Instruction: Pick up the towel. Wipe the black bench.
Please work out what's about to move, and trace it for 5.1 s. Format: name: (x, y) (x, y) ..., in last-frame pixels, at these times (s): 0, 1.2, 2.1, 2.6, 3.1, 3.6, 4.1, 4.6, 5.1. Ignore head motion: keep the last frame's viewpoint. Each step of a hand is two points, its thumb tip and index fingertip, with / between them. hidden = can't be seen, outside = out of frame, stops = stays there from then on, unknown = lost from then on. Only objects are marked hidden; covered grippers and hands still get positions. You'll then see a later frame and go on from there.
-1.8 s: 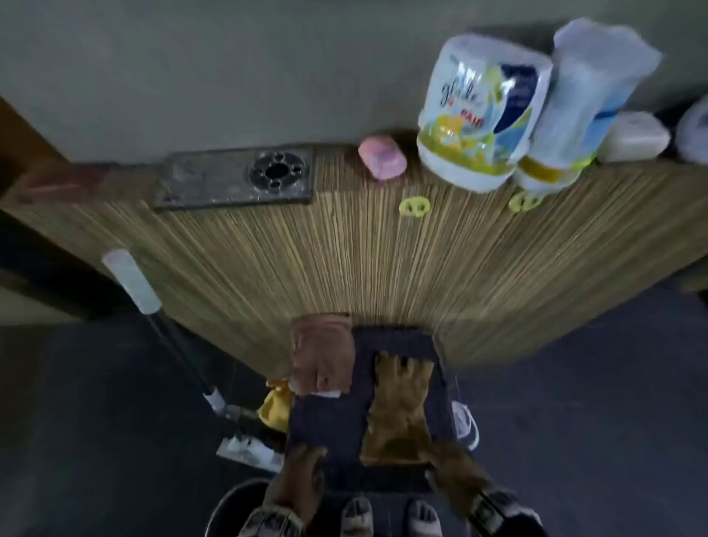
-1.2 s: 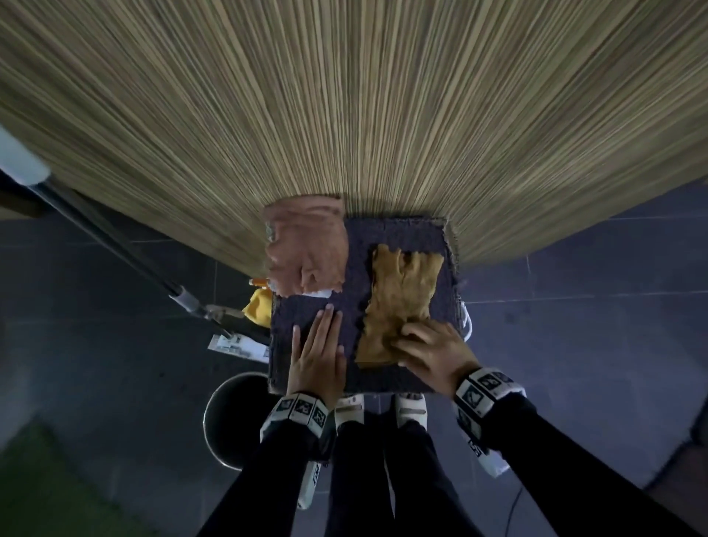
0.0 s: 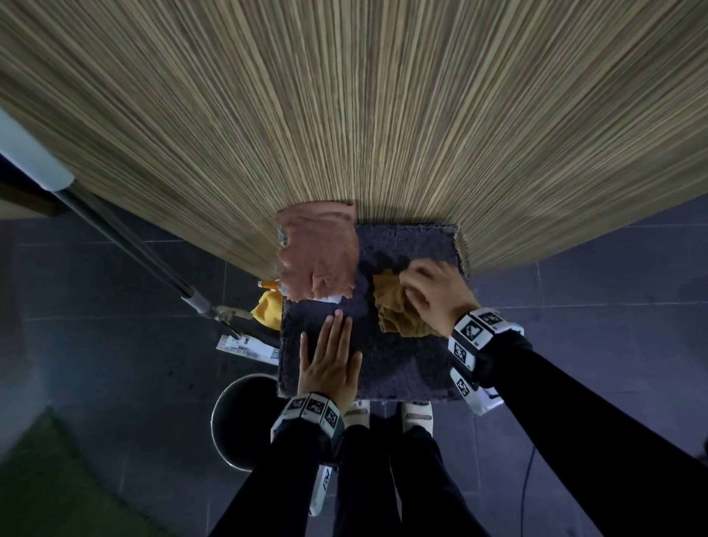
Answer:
mustard-brown towel: (400, 303) (426, 346) (462, 391) (409, 474) outside outside hidden hidden hidden
left hand: (356, 350)/(343, 316) (352, 352)/(358, 331) (357, 428)/(359, 393) outside outside outside outside outside unknown
right hand: (408, 295)/(403, 284) (397, 363)/(411, 336) (438, 432)/(419, 374) (415, 532)/(373, 492) outside outside outside unknown

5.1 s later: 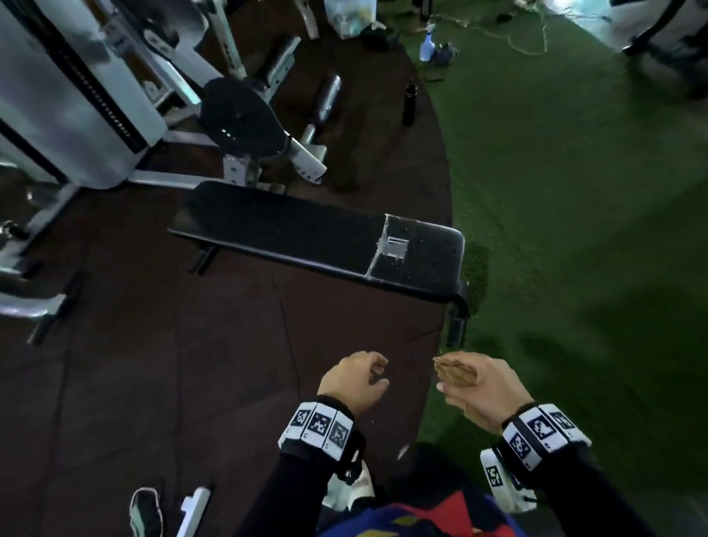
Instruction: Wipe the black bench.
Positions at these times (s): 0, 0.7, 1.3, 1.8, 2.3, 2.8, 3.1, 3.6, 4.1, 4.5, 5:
mustard-brown towel: (456, 372) (452, 262) (441, 266) (438, 264) (425, 279) (406, 271) (439, 273) (405, 276) (413, 287) (413, 286) (451, 280)
left hand: (386, 377)/(389, 363) (400, 267)/(402, 262) (392, 267)/(394, 254) stops
right hand: (438, 390)/(437, 366) (438, 267)/(442, 257) (431, 270)/(441, 260) (434, 271)/(442, 260) (424, 291)/(427, 279) (407, 281)/(408, 269) (438, 282)/(441, 269) (407, 286)/(402, 273) (416, 297)/(410, 289) (414, 296)/(409, 288) (452, 286)/(456, 275)

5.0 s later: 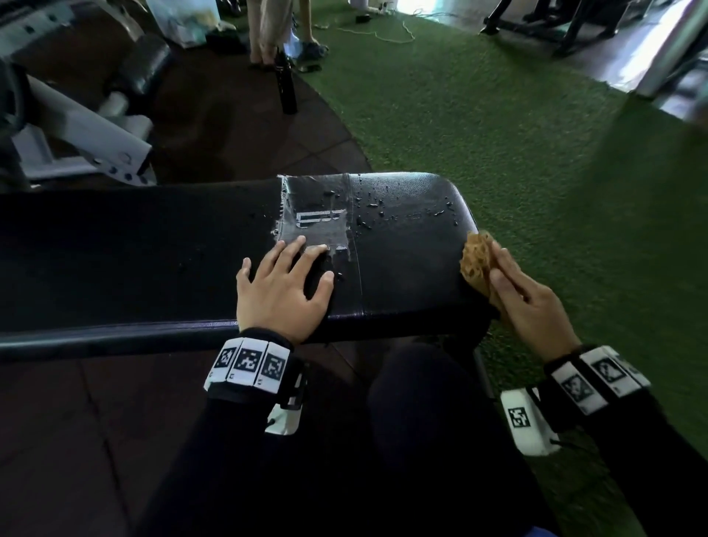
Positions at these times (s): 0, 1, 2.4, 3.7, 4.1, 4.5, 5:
mustard-brown towel: (479, 264) (455, 194) (417, 191) (372, 186) (378, 173) (368, 169) (284, 174)
left hand: (327, 273)/(323, 244) (327, 271)/(321, 242) (327, 271)/(321, 242) (311, 274)/(305, 243) (199, 271)/(187, 239) stops
right hand: (489, 277)/(488, 247) (453, 201)/(449, 190) (430, 208)/(416, 185) (379, 199)/(371, 177) (382, 181)/(379, 169) (375, 170)/(381, 183) (287, 176)/(287, 178)

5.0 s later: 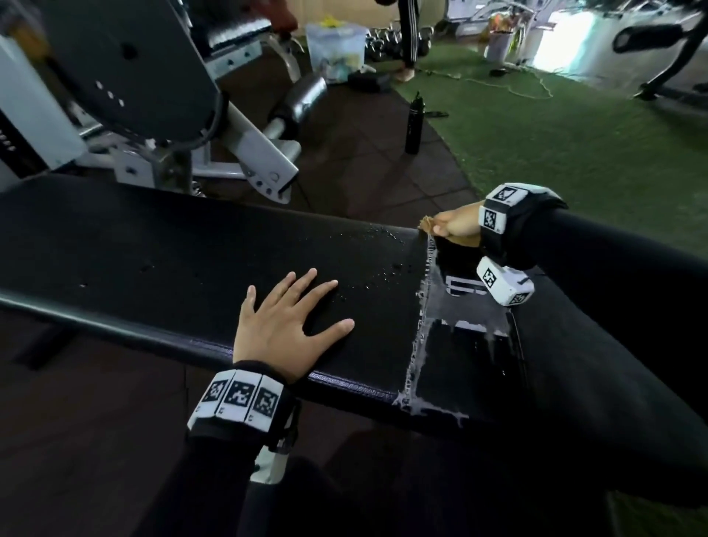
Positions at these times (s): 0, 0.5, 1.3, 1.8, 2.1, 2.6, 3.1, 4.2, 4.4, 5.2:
mustard-brown towel: (429, 226) (398, 227) (408, 230) (453, 244) (404, 235) (459, 321) (369, 336) (447, 356) (416, 311) (434, 361)
left hand: (350, 320)/(334, 275) (351, 320)/(335, 275) (350, 320)/(333, 277) (349, 319)/(333, 275) (350, 320)/(333, 276) (347, 318)/(333, 277) (310, 300)/(316, 274) (311, 301)/(316, 274) (312, 300)/(316, 274) (429, 330)/(393, 310)
right hand: (433, 230)/(429, 229) (405, 232)/(400, 229) (420, 241)/(409, 223) (474, 261)/(451, 235) (419, 251)/(399, 226) (475, 356)/(451, 313) (381, 367)/(347, 333) (478, 383)/(430, 345) (435, 325)/(404, 292) (480, 354)/(473, 325)

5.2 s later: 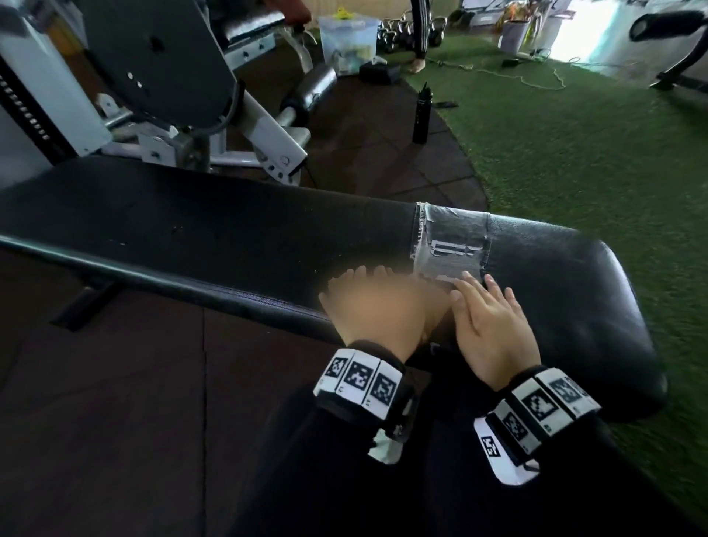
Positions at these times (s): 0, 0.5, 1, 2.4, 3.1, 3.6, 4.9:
mustard-brown towel: (415, 304) (378, 321) (337, 316) (312, 286) (323, 282) (249, 247) (320, 203)
left hand: (410, 277)/(383, 264) (386, 321)/(337, 314) (364, 307)/(293, 319) (330, 302)/(325, 273) (344, 294)/(339, 264) (274, 244)/(262, 232) (241, 249)/(225, 227)
right hand: (452, 297)/(451, 278) (449, 304)/(454, 283) (451, 305)/(457, 282) (394, 293)/(404, 272) (394, 293)/(404, 271) (392, 292)/(402, 269) (308, 223)/(303, 205)

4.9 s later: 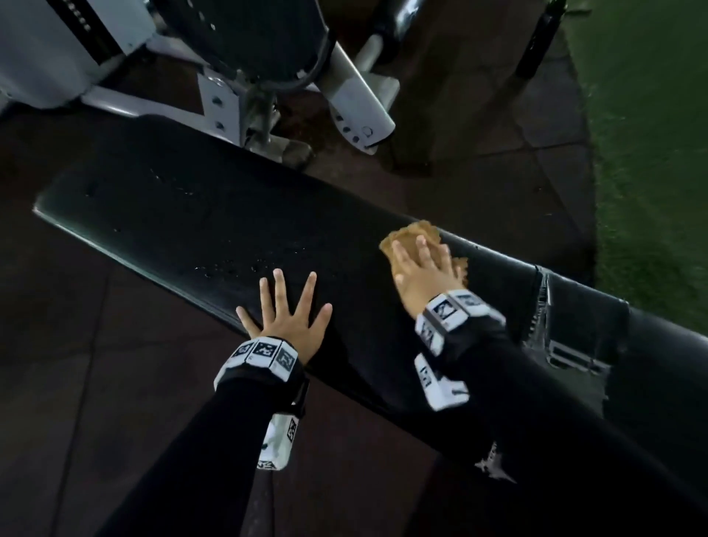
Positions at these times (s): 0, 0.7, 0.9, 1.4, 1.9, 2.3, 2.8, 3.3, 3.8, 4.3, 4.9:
mustard-brown towel: (418, 250) (393, 250) (446, 237) (411, 249) (479, 243) (382, 202) (398, 207) (304, 187) (361, 197) (357, 242) (316, 220)
left hand: (329, 305)/(312, 272) (332, 303)/(310, 272) (332, 303)/(309, 272) (331, 301)/(308, 272) (329, 304)/(307, 273) (284, 273)/(240, 245) stops
right hand: (402, 276)/(397, 245) (389, 289)/(370, 252) (441, 265)/(429, 234) (409, 288)/(393, 251) (483, 258)/(479, 230) (390, 208)/(381, 192) (406, 215)/(397, 199) (307, 219)/(285, 195) (373, 218)/(354, 195) (373, 284)/(339, 249) (324, 254)/(294, 226)

